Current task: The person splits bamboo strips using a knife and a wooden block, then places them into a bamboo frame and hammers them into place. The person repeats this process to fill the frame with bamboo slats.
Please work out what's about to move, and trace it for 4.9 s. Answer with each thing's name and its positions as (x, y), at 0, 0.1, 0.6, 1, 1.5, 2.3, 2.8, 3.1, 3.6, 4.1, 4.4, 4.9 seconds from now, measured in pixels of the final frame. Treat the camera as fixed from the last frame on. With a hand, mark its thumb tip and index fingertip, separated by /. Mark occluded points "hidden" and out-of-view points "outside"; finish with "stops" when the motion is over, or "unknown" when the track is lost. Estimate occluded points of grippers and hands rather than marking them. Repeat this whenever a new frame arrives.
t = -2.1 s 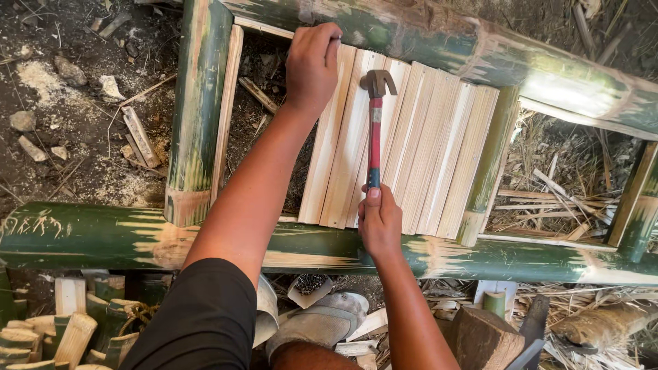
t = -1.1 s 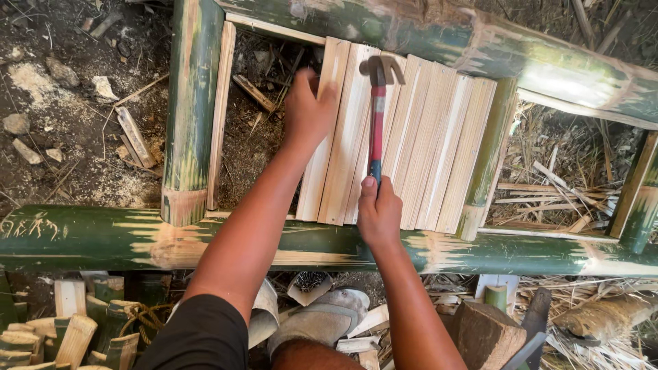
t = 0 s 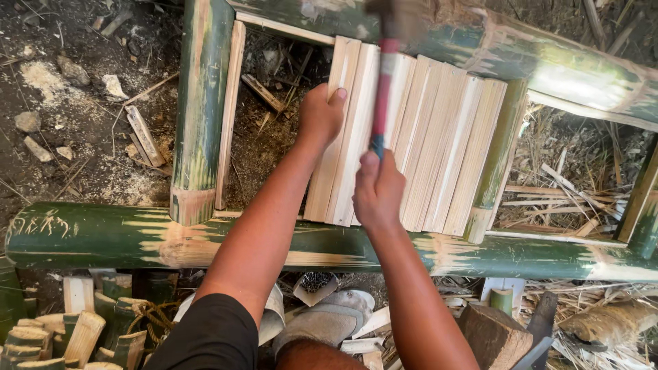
claw hammer with red handle: (385, 92) (429, 114) (367, 101) (367, 102) (384, 258) (377, 261) (372, 257) (367, 255) (370, 257) (353, 242) (376, 270) (375, 260)
left hand: (344, 87)/(341, 94) (342, 89)/(340, 97) (341, 92)/(341, 99) (340, 96)/(338, 98) (344, 269)/(344, 265) (339, 282)/(342, 274) (329, 202)/(332, 195) (324, 203)/(322, 200) (322, 189)/(324, 187) (337, 163)/(330, 161) stops
right hand: (368, 154)/(366, 166) (383, 170)/(373, 167) (362, 157)/(368, 166) (365, 153)/(369, 170) (382, 302)/(371, 310) (376, 304)/(373, 311) (370, 299)/(369, 306) (368, 301)/(367, 308) (364, 303)/(362, 307) (359, 290)/(359, 291) (365, 303)/(359, 302) (360, 292)/(354, 291)

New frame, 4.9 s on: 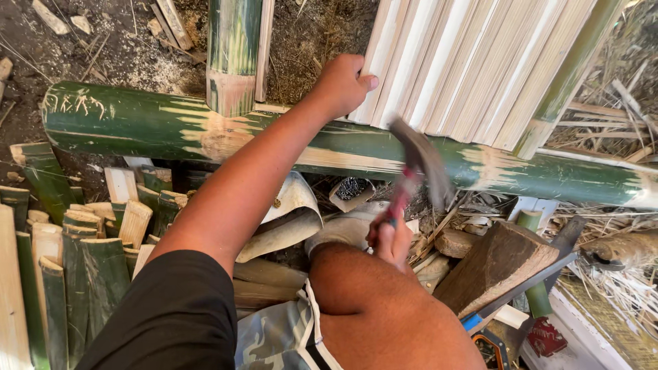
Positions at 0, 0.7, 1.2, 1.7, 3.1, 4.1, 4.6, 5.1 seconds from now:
claw hammer with red handle: (406, 187) (421, 146) (428, 145) (434, 145) stops
long knife with blue handle: (519, 290) (519, 290) (519, 290) (519, 290) (519, 290) (519, 290) (519, 290) (509, 271)
flat bamboo slat with green back: hidden hidden outside outside (384, 41) (434, 129) (653, 316) (545, 275)
left hand: (377, 76)/(366, 75) (357, 115)/(353, 100) (146, 319)/(135, 310) (74, 332)/(74, 320) (366, 74)/(363, 55) (446, 128)/(449, 117) (561, 300)/(526, 242) (519, 244)/(476, 228)
right hand: (387, 218)/(378, 217) (421, 202)/(439, 196) outside outside (349, 156)/(336, 168) (378, 178)/(374, 179) (498, 308)/(536, 324) (469, 290)/(460, 289)

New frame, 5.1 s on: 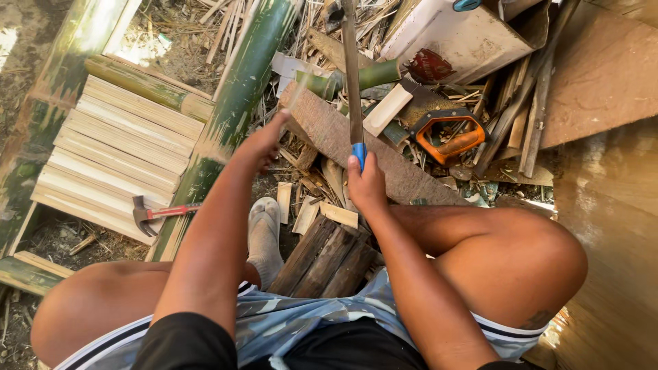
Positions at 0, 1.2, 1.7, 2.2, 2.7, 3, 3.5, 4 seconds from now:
long knife with blue handle: (353, 87) (333, 107) (325, 103) (326, 120) (348, 131) (340, 145) (338, 120) (338, 117)
flat bamboo slat with green back: (288, 108) (322, 135) (313, 134) (319, 149) (336, 150) (333, 176) (333, 143) (336, 130)
left hand: (286, 112)/(281, 151) (281, 181)/(275, 201) (277, 193)/(267, 204) (281, 198)/(273, 216) (292, 203)/(282, 207) (305, 211)/(294, 212) (297, 201)/(287, 202) (295, 207)/(288, 214)
right hand: (350, 156)/(359, 157) (342, 165)/(353, 167) (338, 175)/(348, 175) (339, 177)/(348, 181) (353, 182)/(363, 180) (351, 189)/(364, 180) (353, 177)/(364, 173) (354, 179)/(364, 173)

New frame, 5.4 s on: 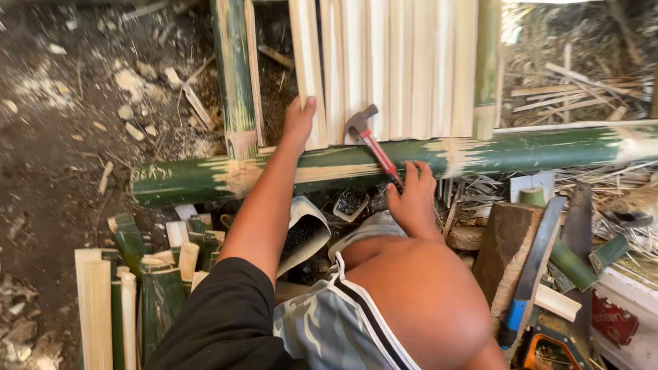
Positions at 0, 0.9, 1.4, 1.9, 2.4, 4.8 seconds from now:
claw hammer with red handle: (378, 153) (378, 153) (378, 153) (378, 153) (384, 160) (363, 51)
flat bamboo slat with green back: (307, 67) (317, 86) (333, 132) (310, 89) (315, 89) hidden
left hand: (313, 98)/(314, 100) (320, 91)/(321, 94) (341, 149)/(336, 150) (312, 89)/(316, 86) (317, 85)/(320, 83) unknown
right hand: (391, 185)/(407, 161) (394, 188)/(410, 166) (403, 141)/(400, 129) (410, 170)/(416, 156) (407, 189)/(412, 175) (348, 71)/(349, 86)

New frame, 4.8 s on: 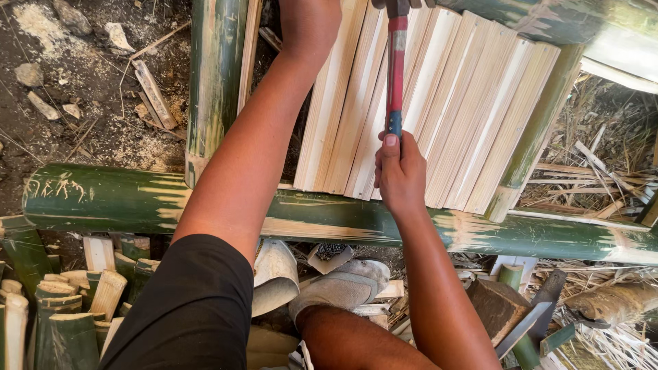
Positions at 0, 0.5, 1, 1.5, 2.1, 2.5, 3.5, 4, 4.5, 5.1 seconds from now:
claw hammer with red handle: (396, 70) (384, 60) (403, 88) (393, 107) (436, 55) (422, 55) (414, 90) (403, 249) (380, 255) (351, 238)
flat bamboo slat with green back: hidden hidden (324, 97) (329, 90) (328, 85) (327, 86) (328, 86) (316, 123) stops
right hand: (389, 134)/(379, 142) (380, 129)/(372, 132) (386, 153)/(378, 161) (381, 159)/(375, 165) (392, 134)/(379, 131) (380, 127)/(369, 129) (392, 156)/(387, 167) (390, 286)/(381, 290) (380, 292)/(373, 290) (361, 276)/(360, 278)

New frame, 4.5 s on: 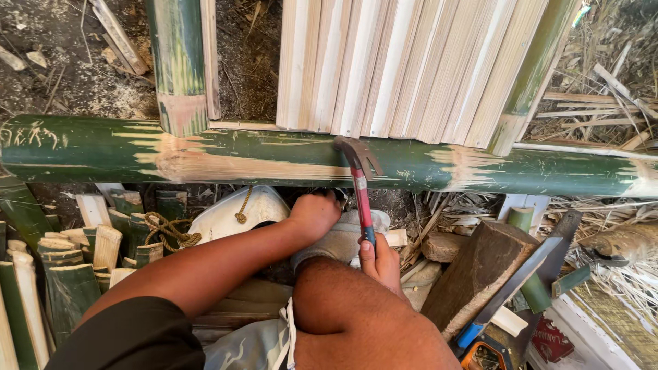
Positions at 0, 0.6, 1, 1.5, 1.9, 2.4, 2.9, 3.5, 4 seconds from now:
claw hammer with red handle: (363, 197) (338, 175) (349, 176) (347, 175) (337, 173) (353, 176) (358, 178) (347, 177) (366, 192)
left hand: (330, 214)/(330, 210) (315, 215)/(325, 205) (271, 144)/(271, 136) (275, 129)/(280, 123) (276, 128)/(280, 123) (281, 106)/(271, 91) (310, 74)/(308, 64) stops
right hand: (368, 240)/(364, 240) (347, 222)/(348, 227) (350, 225)/(347, 231) (353, 222)/(352, 227) (347, 221)/(352, 222) (357, 223)/(362, 232) (363, 227)/(367, 235) (352, 224)/(354, 229) (353, 221)/(359, 217)

